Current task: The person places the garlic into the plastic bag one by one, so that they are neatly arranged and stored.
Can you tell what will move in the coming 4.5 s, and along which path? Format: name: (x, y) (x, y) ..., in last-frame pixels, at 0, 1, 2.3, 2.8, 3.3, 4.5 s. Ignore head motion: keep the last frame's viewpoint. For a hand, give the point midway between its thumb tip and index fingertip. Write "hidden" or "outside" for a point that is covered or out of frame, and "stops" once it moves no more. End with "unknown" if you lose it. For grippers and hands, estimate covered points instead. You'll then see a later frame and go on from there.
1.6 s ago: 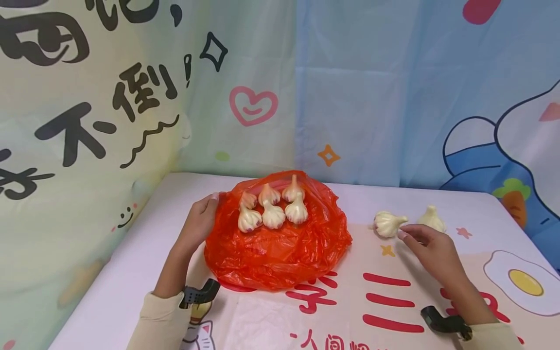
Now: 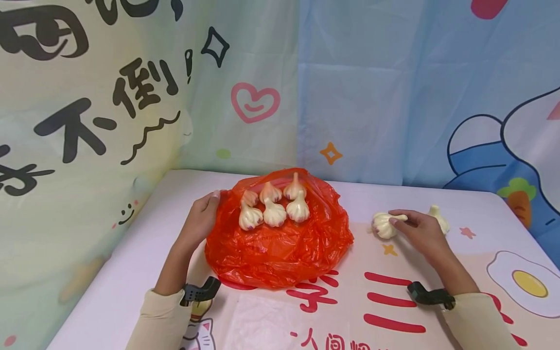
white garlic bulb: (385, 226) (379, 222) (325, 212) (290, 226) (272, 227) (267, 236)
right hand: (394, 213) (390, 211) (335, 200) (299, 212) (279, 215) (270, 224)

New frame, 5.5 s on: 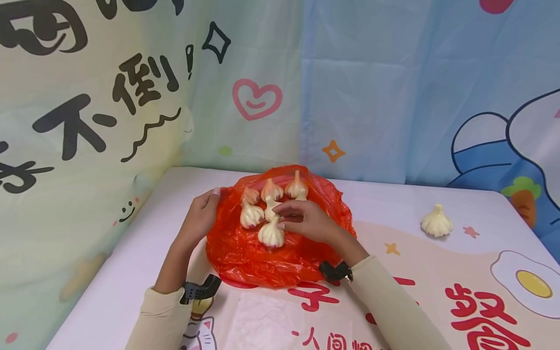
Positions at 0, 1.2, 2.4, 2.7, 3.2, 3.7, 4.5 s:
right hand: (284, 217) (330, 226) (404, 215) (427, 213) (452, 207) (443, 208) (437, 213)

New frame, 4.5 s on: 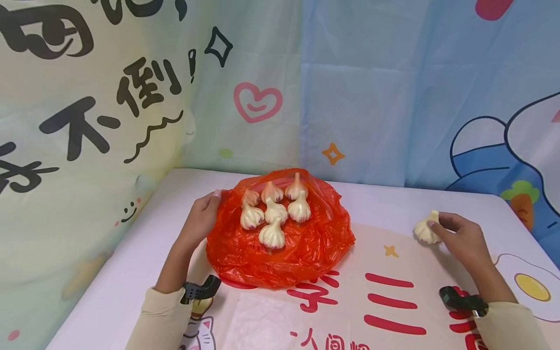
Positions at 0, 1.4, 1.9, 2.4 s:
white garlic bulb: (429, 229) (344, 222) (316, 225) (302, 225)
right hand: (436, 216) (354, 207) (327, 211) (311, 214)

